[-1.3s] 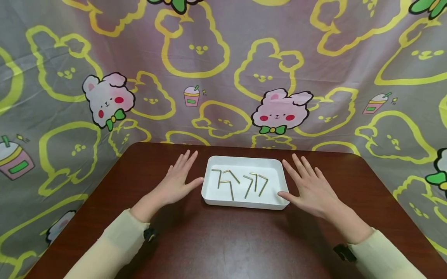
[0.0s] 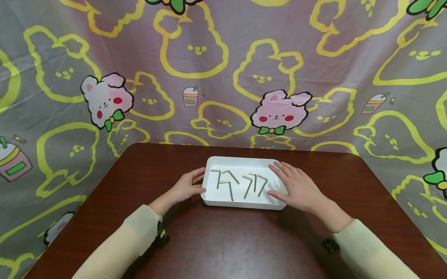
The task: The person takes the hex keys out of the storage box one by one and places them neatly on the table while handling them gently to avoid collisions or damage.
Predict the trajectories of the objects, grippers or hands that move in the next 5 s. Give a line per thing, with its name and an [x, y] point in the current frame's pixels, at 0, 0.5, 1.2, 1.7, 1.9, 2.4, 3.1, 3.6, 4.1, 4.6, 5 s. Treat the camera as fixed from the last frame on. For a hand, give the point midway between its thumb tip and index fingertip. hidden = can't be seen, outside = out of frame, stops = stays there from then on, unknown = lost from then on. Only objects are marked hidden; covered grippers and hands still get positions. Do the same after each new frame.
right hand: [269, 180] [266, 176] [255, 168] [252, 167] [251, 166] [256, 170] [264, 178] stops

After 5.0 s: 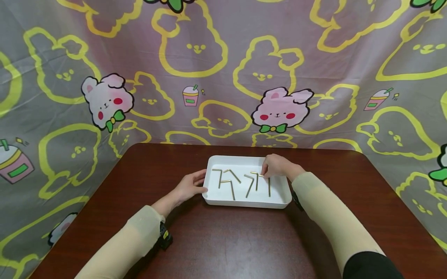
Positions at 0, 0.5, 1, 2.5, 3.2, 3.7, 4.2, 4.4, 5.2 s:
gold L-shaped hex key: [269, 185] [271, 185] [272, 185] [275, 177] [293, 171] [307, 175] [310, 185] [310, 187] [306, 191]
right hand: [264, 178] [264, 178] [264, 178] [267, 168] [286, 162] [301, 166] [305, 176] [304, 179] [299, 182]

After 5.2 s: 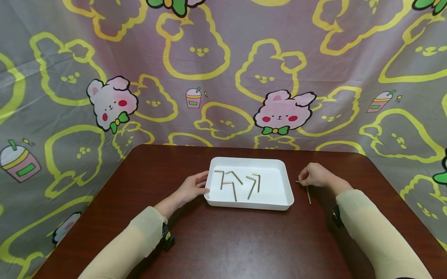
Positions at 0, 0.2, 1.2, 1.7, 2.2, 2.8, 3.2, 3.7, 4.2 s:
right hand: [301, 184] [301, 184] [298, 174] [285, 164] [269, 168] [256, 175] stops

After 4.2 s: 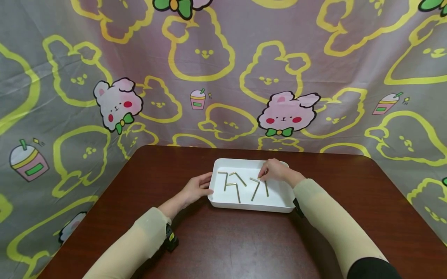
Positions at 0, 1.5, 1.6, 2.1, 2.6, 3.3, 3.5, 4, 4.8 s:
gold L-shaped hex key: [267, 187] [270, 189] [269, 186] [275, 181] [283, 177] [302, 174] [308, 174] [324, 177] [329, 184]
right hand: [260, 180] [260, 181] [260, 180] [266, 174] [274, 169] [294, 165] [301, 165] [317, 168] [322, 174]

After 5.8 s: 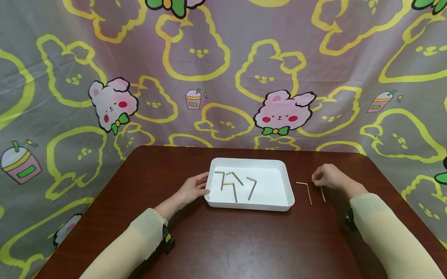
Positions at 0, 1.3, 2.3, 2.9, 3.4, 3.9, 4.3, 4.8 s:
right hand: [314, 184] [306, 174] [265, 168] [253, 174] [251, 180] stops

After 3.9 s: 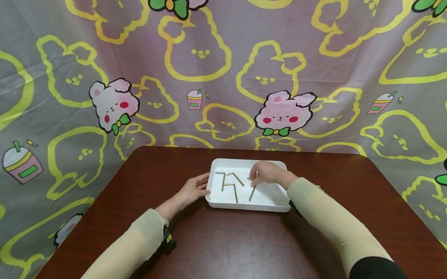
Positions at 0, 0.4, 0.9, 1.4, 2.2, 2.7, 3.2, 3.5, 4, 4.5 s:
gold L-shaped hex key: [254, 189] [254, 190] [254, 191] [258, 191] [258, 192] [257, 189] [266, 182] [273, 177] [294, 174] [317, 177]
right hand: [251, 184] [251, 184] [251, 183] [251, 184] [251, 185] [251, 181] [259, 173] [267, 169] [288, 165] [313, 169]

